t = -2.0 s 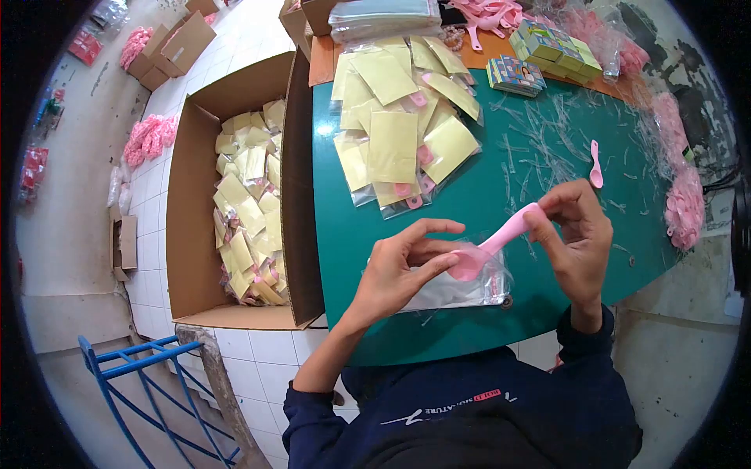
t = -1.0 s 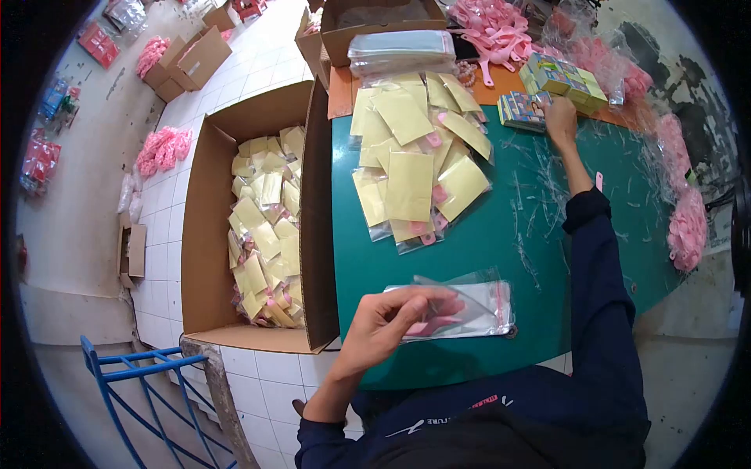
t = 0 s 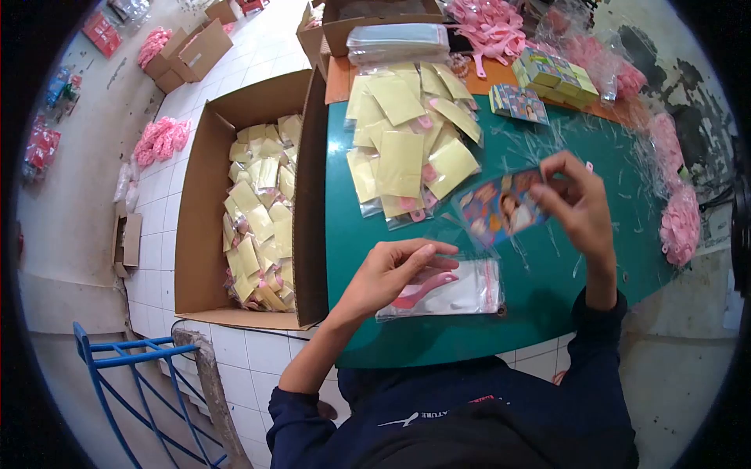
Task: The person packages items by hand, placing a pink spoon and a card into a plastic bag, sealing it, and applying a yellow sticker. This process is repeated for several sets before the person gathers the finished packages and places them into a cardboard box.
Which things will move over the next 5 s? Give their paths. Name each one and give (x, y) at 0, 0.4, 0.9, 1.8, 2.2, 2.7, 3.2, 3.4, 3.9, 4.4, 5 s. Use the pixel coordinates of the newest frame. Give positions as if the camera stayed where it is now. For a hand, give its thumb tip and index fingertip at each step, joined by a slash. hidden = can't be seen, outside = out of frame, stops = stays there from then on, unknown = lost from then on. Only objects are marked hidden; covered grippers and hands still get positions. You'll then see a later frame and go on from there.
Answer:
pink plastic spoon: (424, 290) (428, 301) (429, 290) (458, 327) (456, 309) (453, 288) (464, 281) (464, 280) (459, 290) (452, 299) (456, 317)
clear plastic bag: (437, 270) (444, 283) (447, 268) (471, 315) (460, 304) (452, 283) (443, 262) (442, 262) (439, 266) (438, 278) (438, 292)
picture card with yellow back: (502, 208) (497, 255) (503, 257) (476, 309) (468, 296) (456, 277) (439, 250) (439, 250) (437, 254) (437, 260) (435, 277)
left hand: (435, 247)/(452, 252) (448, 264)/(458, 276) (446, 250)/(457, 265) (471, 313)/(478, 279) (424, 316)/(432, 271) (412, 295)/(398, 251) (427, 323)/(411, 283) (433, 328)/(417, 286) (430, 322)/(418, 281) (421, 319)/(429, 302) (418, 333)/(424, 316)
right hand: (534, 185)/(537, 173) (531, 241)/(536, 231) (539, 238)/(543, 228) (485, 315)/(488, 300) (492, 299)/(500, 289) (487, 288)/(493, 277) (460, 331)/(457, 315) (456, 338)/(454, 325) (441, 343)/(442, 331) (566, 206)/(562, 194) (462, 325)/(464, 314)

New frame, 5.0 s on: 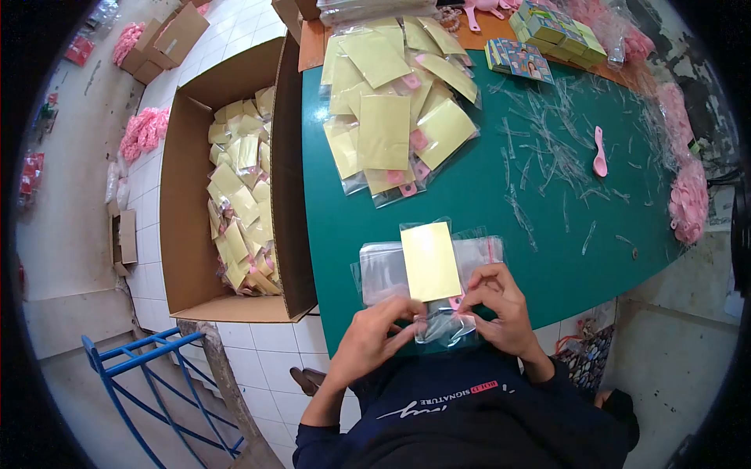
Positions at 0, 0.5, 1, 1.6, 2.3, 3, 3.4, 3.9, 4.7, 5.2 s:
pink plastic spoon: (455, 303) (455, 307) (455, 312) (439, 176) stops
clear plastic bag: (434, 278) (430, 271) (428, 275) (425, 136) stops
picture card with yellow back: (431, 261) (429, 267) (427, 271) (425, 132) stops
pink plastic spoon: (600, 154) (600, 154) (600, 154) (601, 153) (584, 151) (483, 247) (480, 260) (488, 242) (460, 269) (427, 314)
clear plastic bag: hidden hidden hidden (457, 268) (454, 264) (460, 267) (468, 270) (460, 262) (455, 261) (435, 332)
left hand: (413, 325)/(420, 306) (421, 318)/(414, 310) (419, 319)/(410, 285) (444, 258)/(447, 234) (459, 254)/(456, 238) (454, 254)/(460, 227) (469, 269)/(465, 256) (461, 261)/(462, 253) (440, 244)/(457, 236) (392, 319)/(427, 295)
right hand: (462, 314)/(464, 304) (463, 299)/(469, 293) (462, 304)/(457, 270) (596, 135)/(606, 132) (617, 135)/(615, 124) (519, 229)/(517, 202) (511, 243)/(514, 222) (588, 192)/(584, 163) (512, 249)/(506, 224) (533, 56)/(545, 56)

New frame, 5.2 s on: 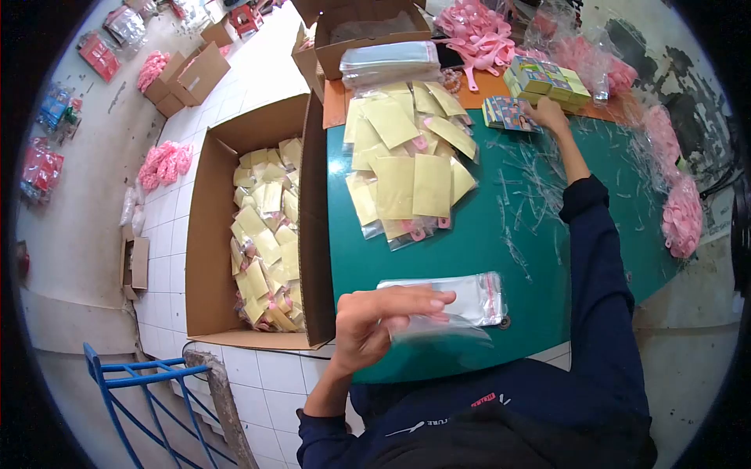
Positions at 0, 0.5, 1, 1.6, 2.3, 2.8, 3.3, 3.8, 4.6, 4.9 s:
pink plastic spoon: (434, 315) (426, 297) (432, 319) (446, 341) (442, 350) (442, 306) (451, 312) (447, 320) stops
clear plastic bag: (440, 327) (440, 272) (443, 303) (462, 333) (447, 342) (452, 306) (436, 293) (433, 299) stops
picture card with yellow back: (508, 113) (510, 114) (484, 291) (464, 317) (448, 332) (455, 302) (435, 279) (433, 284) stops
left hand: (408, 316)/(434, 302) (421, 258)/(441, 258) (445, 291)/(453, 289) (468, 317)/(474, 272) (423, 358)/(409, 295) (416, 327)/(394, 285) (418, 351)/(405, 312) (428, 344)/(431, 315) (415, 346)/(431, 337) (416, 351)/(431, 338)
right hand: (523, 109)/(535, 107) (528, 103)/(531, 103) (507, 278)/(512, 266) (476, 315)/(480, 298) (482, 334)/(485, 322) (482, 324)/(487, 309) (438, 361)/(440, 348) (462, 375)/(458, 363) (538, 310)/(534, 306) (515, 303)/(514, 266)

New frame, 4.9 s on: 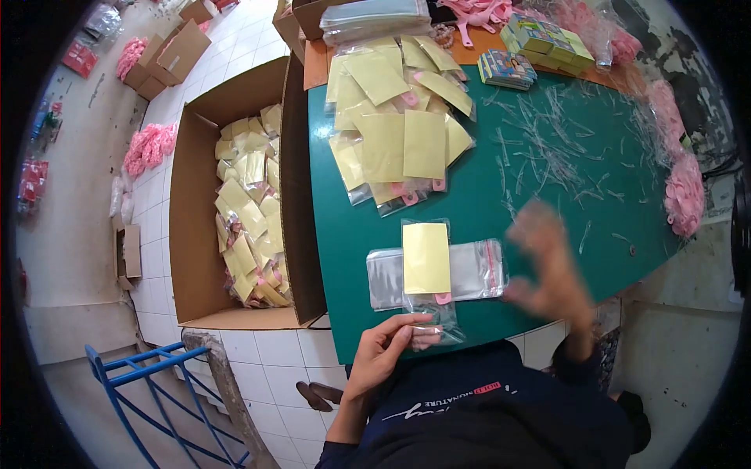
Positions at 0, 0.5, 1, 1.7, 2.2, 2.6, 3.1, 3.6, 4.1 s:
pink plastic spoon: (442, 298) (456, 311) (457, 316) (454, 319) (436, 179) hidden hidden hidden hidden
clear plastic bag: (427, 276) (437, 289) (433, 283) (430, 286) (405, 147) (392, 128) hidden hidden hidden
picture card with yellow back: (426, 258) (434, 275) (432, 280) (429, 283) (402, 143) (390, 124) hidden hidden hidden
bunch of yellow packets: (397, 121) (397, 121) (397, 121) (397, 121) (397, 121) (390, 113) (393, 111) (397, 82) (288, 70)
left hand: (412, 329)/(428, 314) (422, 336)/(423, 322) (427, 331)/(418, 324) (422, 332)/(409, 297) (401, 202)/(354, 145) (386, 121)/(325, 96) (369, 69)/(350, 57) (386, 26)/(368, 11) (238, 9)/(236, 4)
right hand: (519, 276)/(519, 235) (466, 324)/(469, 313) (463, 311)/(466, 306) (461, 312)/(458, 279) (448, 172)/(453, 117) (401, 135)/(428, 74) (387, 111)/(396, 61) (394, 64)/(409, 8) (262, 49)/outside

